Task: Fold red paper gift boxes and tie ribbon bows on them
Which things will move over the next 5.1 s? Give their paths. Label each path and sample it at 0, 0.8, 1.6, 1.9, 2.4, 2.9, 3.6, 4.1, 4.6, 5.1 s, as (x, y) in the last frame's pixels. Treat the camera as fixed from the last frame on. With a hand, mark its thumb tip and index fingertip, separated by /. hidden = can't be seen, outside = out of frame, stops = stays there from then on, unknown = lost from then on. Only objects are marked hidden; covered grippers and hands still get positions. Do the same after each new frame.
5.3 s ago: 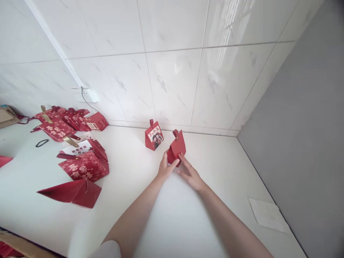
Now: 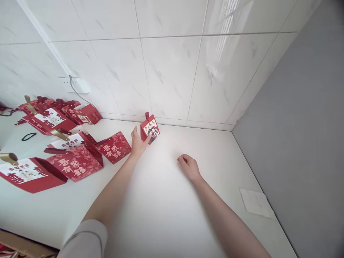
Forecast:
red gift box with cartoon wedding couple: (150, 130) (175, 147) (175, 147) (174, 148) (178, 149) (177, 149) (177, 143) (177, 145) (177, 145) (180, 147)
left hand: (150, 137)/(138, 127) (165, 148)/(170, 146) (163, 146)/(171, 149) (161, 145)/(167, 141) (168, 147)/(175, 146) (177, 155)/(176, 150) (166, 149)/(172, 144) (168, 147)/(171, 146) (167, 147)/(171, 146) (175, 154)/(170, 142)
right hand: (181, 158)/(179, 162) (187, 151)/(183, 145) (185, 153)/(181, 147) (175, 162)/(179, 147) (185, 151)/(180, 158) (185, 151)/(180, 156) (188, 152)/(183, 145) (183, 154)/(184, 146) (183, 154)/(184, 146) (180, 157)/(186, 143)

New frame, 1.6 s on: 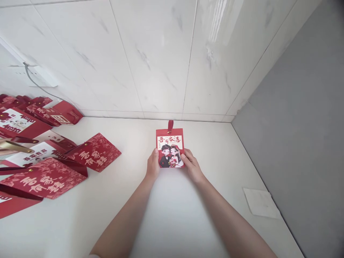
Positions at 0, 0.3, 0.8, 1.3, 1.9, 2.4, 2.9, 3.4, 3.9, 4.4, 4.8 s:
red gift box with cartoon wedding couple: (170, 149) (169, 151) (173, 151) (173, 151) (172, 145) (172, 146) (173, 146) (176, 149) (174, 161) (171, 169) (169, 172)
left hand: (156, 149)/(166, 150) (153, 149)/(160, 142) (162, 152)/(171, 147) (173, 159)/(171, 152) (159, 154)/(167, 145) (162, 150)/(166, 147) (161, 150)/(166, 148) (170, 158)/(163, 143) (164, 162)/(158, 155) (171, 158)/(175, 150) (171, 158)/(175, 157)
right hand: (182, 156)/(177, 149) (171, 169)/(175, 149) (182, 154)/(176, 161) (182, 154)/(176, 159) (186, 156)/(180, 146) (180, 157)/(180, 146) (180, 157)/(180, 147) (176, 162)/(183, 144) (186, 160)/(197, 147) (181, 166)/(184, 158) (180, 167)/(176, 160)

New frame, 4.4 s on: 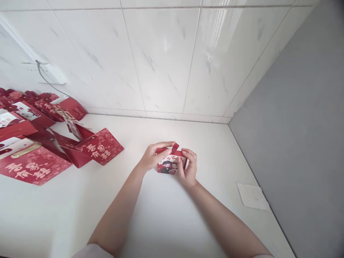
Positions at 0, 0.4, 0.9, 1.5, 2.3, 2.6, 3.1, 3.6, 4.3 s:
red gift box with cartoon wedding couple: (171, 161) (169, 163) (166, 163) (166, 163) (167, 164) (166, 164) (168, 165) (167, 164) (165, 166)
left hand: (172, 151)/(175, 145) (172, 150)/(175, 150) (171, 147)/(169, 151) (168, 150)/(161, 161) (167, 153)/(163, 159) (167, 153)/(163, 159) (169, 156)/(163, 160) (169, 151)/(160, 161) (169, 152)/(173, 152)
right hand: (180, 160)/(183, 152) (179, 161)/(176, 153) (177, 162)/(172, 154) (177, 162)/(171, 154) (177, 162)/(171, 156) (177, 162)/(171, 156) (178, 162)/(174, 158) (177, 163)/(174, 159) (175, 163)/(171, 160)

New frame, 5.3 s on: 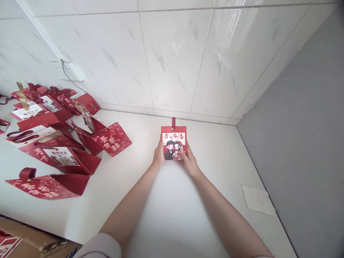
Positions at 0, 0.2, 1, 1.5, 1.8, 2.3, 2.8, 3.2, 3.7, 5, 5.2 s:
red gift box with cartoon wedding couple: (174, 143) (175, 143) (175, 140) (173, 139) (177, 140) (174, 140) (176, 136) (175, 136) (176, 139) (178, 136) (171, 141)
left hand: (163, 141)/(168, 139) (164, 140)/(166, 137) (163, 138)/(168, 139) (160, 138)/(164, 135) (168, 143)/(171, 135) (165, 141)/(173, 138) (165, 138)/(172, 135) (163, 137)/(171, 136) (168, 141)/(174, 137) (165, 138)/(171, 137) (160, 137)/(160, 135)
right hand: (180, 150)/(184, 138) (181, 151)/(185, 138) (185, 146)/(186, 138) (175, 157)/(187, 138) (181, 153)/(187, 139) (176, 152)/(180, 140) (182, 151)/(188, 137) (178, 151)/(182, 139) (185, 146)/(182, 142) (181, 150)/(182, 138) (179, 152)/(178, 140)

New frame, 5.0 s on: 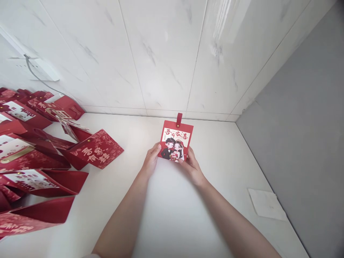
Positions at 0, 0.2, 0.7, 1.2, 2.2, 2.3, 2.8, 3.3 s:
red gift box with cartoon wedding couple: (176, 141) (168, 147) (170, 152) (173, 154) (177, 160) (178, 160) (175, 161) (180, 161)
left hand: (161, 145)/(168, 142) (155, 144)/(156, 140) (155, 148)/(161, 147) (160, 152)/(162, 146) (166, 160)/(168, 152) (167, 161)/(169, 153) (171, 164)/(172, 154) (170, 154)/(172, 152)
right hand: (180, 158)/(181, 143) (178, 160)/(177, 146) (187, 154)/(191, 141) (194, 146)/(189, 146) (197, 153)/(194, 154) (191, 157)/(188, 153) (184, 158)/(182, 166) (196, 153)/(191, 139)

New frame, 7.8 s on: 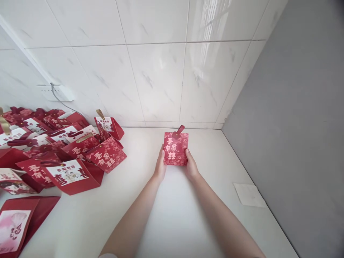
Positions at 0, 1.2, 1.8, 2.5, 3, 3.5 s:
right hand: (188, 149)/(181, 144) (187, 147)/(181, 146) (185, 147)/(180, 144) (187, 149)/(184, 149) (184, 149)/(183, 153) (182, 150)/(183, 155)

